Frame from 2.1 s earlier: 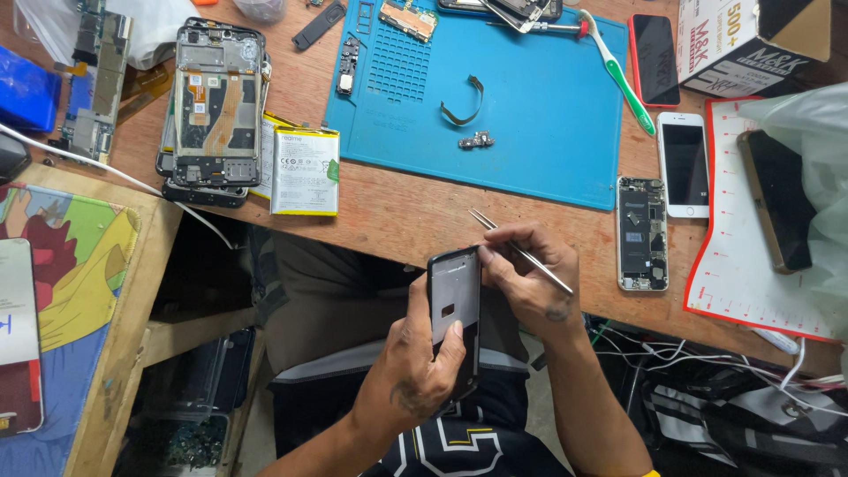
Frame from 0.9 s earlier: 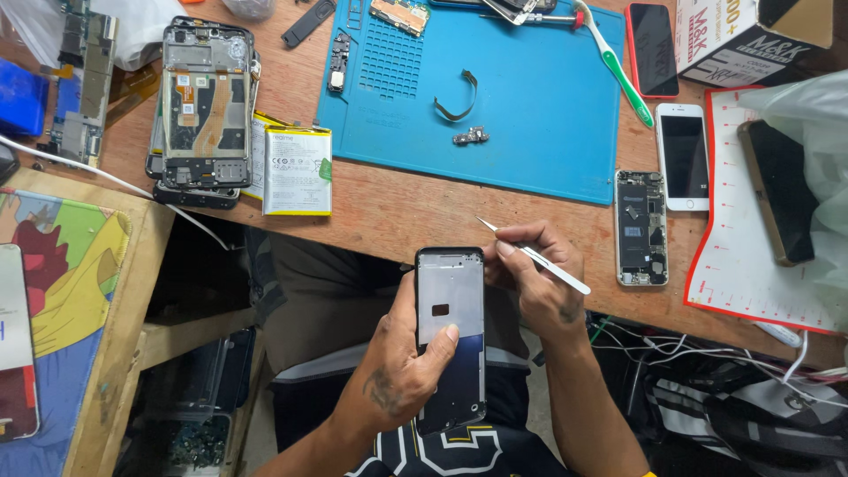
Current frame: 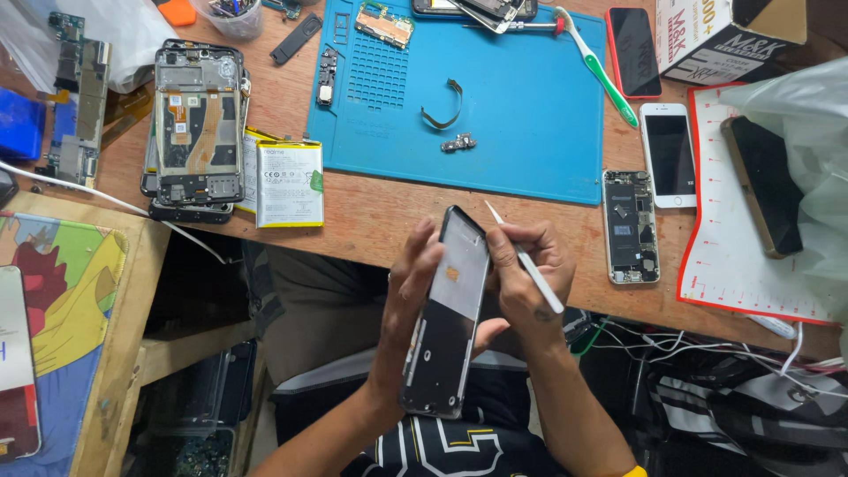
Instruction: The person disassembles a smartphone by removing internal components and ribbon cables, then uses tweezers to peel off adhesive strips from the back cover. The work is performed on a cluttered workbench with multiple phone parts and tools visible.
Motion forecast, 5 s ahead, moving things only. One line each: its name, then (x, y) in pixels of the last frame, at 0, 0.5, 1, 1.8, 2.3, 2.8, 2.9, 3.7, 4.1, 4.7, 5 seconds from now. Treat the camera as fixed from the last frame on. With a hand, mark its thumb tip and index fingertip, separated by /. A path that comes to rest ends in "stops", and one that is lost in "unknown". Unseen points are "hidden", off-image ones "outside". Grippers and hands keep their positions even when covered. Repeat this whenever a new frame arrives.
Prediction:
black and silver phone housing panel: (448, 313) (403, 285) (417, 290) (394, 283) (399, 300) (386, 294) stops
metal tweezers: (526, 260) (536, 269) (543, 275) (529, 285) (499, 299) (493, 299) (495, 300) (499, 297) (487, 301) (495, 297) (494, 297)
left hand: (502, 336)/(432, 251) (452, 292)/(413, 227) (467, 338)/(458, 270) (456, 291)/(404, 220) (452, 300)/(411, 250) (435, 293)/(395, 234) stops
right hand: (495, 237)/(502, 236) (511, 261)/(509, 242) (514, 273)/(515, 258) (498, 278)/(503, 263) (467, 279)/(481, 273) (462, 277)/(476, 279) (462, 276)/(475, 279) (464, 275)/(476, 279) (456, 280)/(470, 280) (463, 276)/(478, 281) (463, 275)/(478, 280)

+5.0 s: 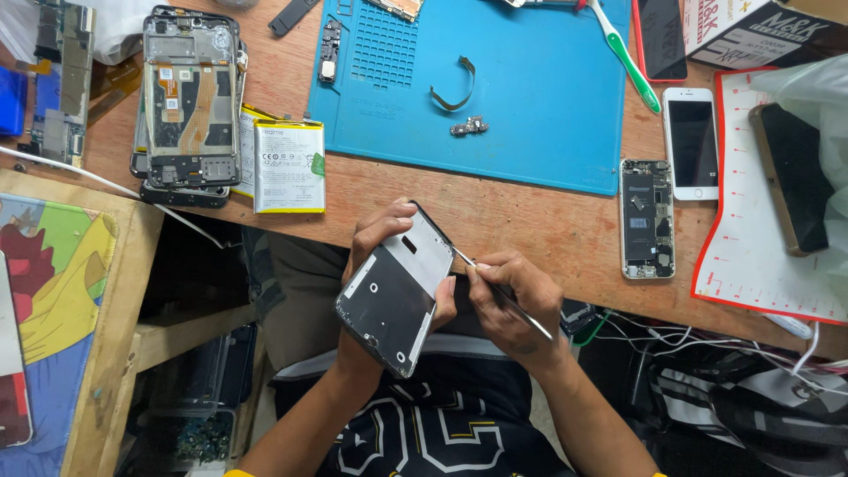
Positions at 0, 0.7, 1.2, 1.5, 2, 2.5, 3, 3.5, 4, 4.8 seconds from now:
black and silver phone housing panel: (395, 288) (395, 287) (394, 292) (410, 301) (434, 309) (430, 301) (442, 305) (447, 306) (451, 308) (428, 302)
left hand: (447, 284)/(404, 224) (448, 279)/(405, 221) (450, 284)/(405, 231) (452, 294)/(416, 254) (473, 304)/(442, 268) (469, 291)/(437, 252) (478, 306)/(447, 261) (482, 311)/(460, 263) (479, 302)/(464, 263) (466, 289)/(435, 252)

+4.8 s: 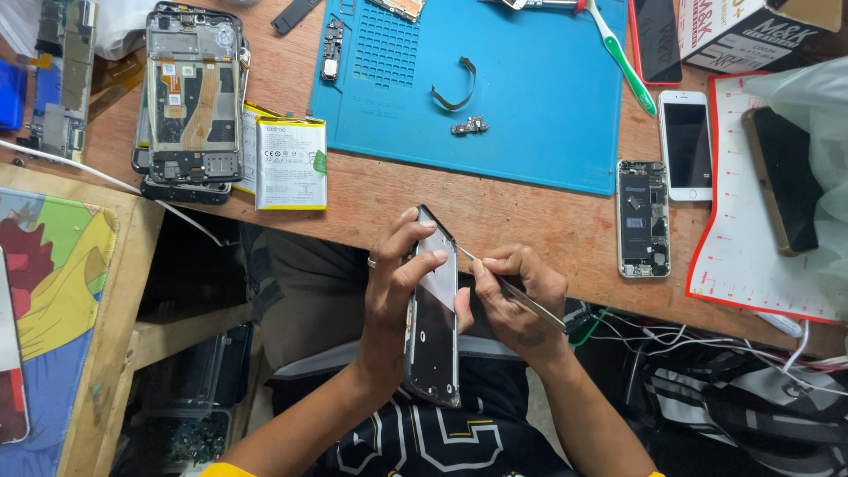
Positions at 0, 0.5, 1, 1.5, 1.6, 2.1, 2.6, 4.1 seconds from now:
black and silver phone housing panel: (432, 306) (433, 306) (436, 309) (440, 307) (439, 307) (433, 304) (399, 287) (371, 261)
metal tweezers: (513, 289) (512, 289) (509, 292) (509, 289) (510, 289) (503, 285) (508, 287) (496, 287)
left hand: (468, 294)/(440, 256) (468, 296)/(441, 257) (471, 300)/(444, 257) (473, 305)/(445, 257) (474, 306)/(445, 258) (473, 298)/(440, 251) (446, 283)/(409, 228) (425, 271)/(396, 209)
right hand: (478, 263)/(492, 268) (478, 260)/(493, 268) (474, 265)/(491, 270) (473, 264)/(491, 270) (474, 264)/(491, 269) (472, 260)/(489, 266) (473, 262)/(488, 269) (462, 269)/(475, 269)

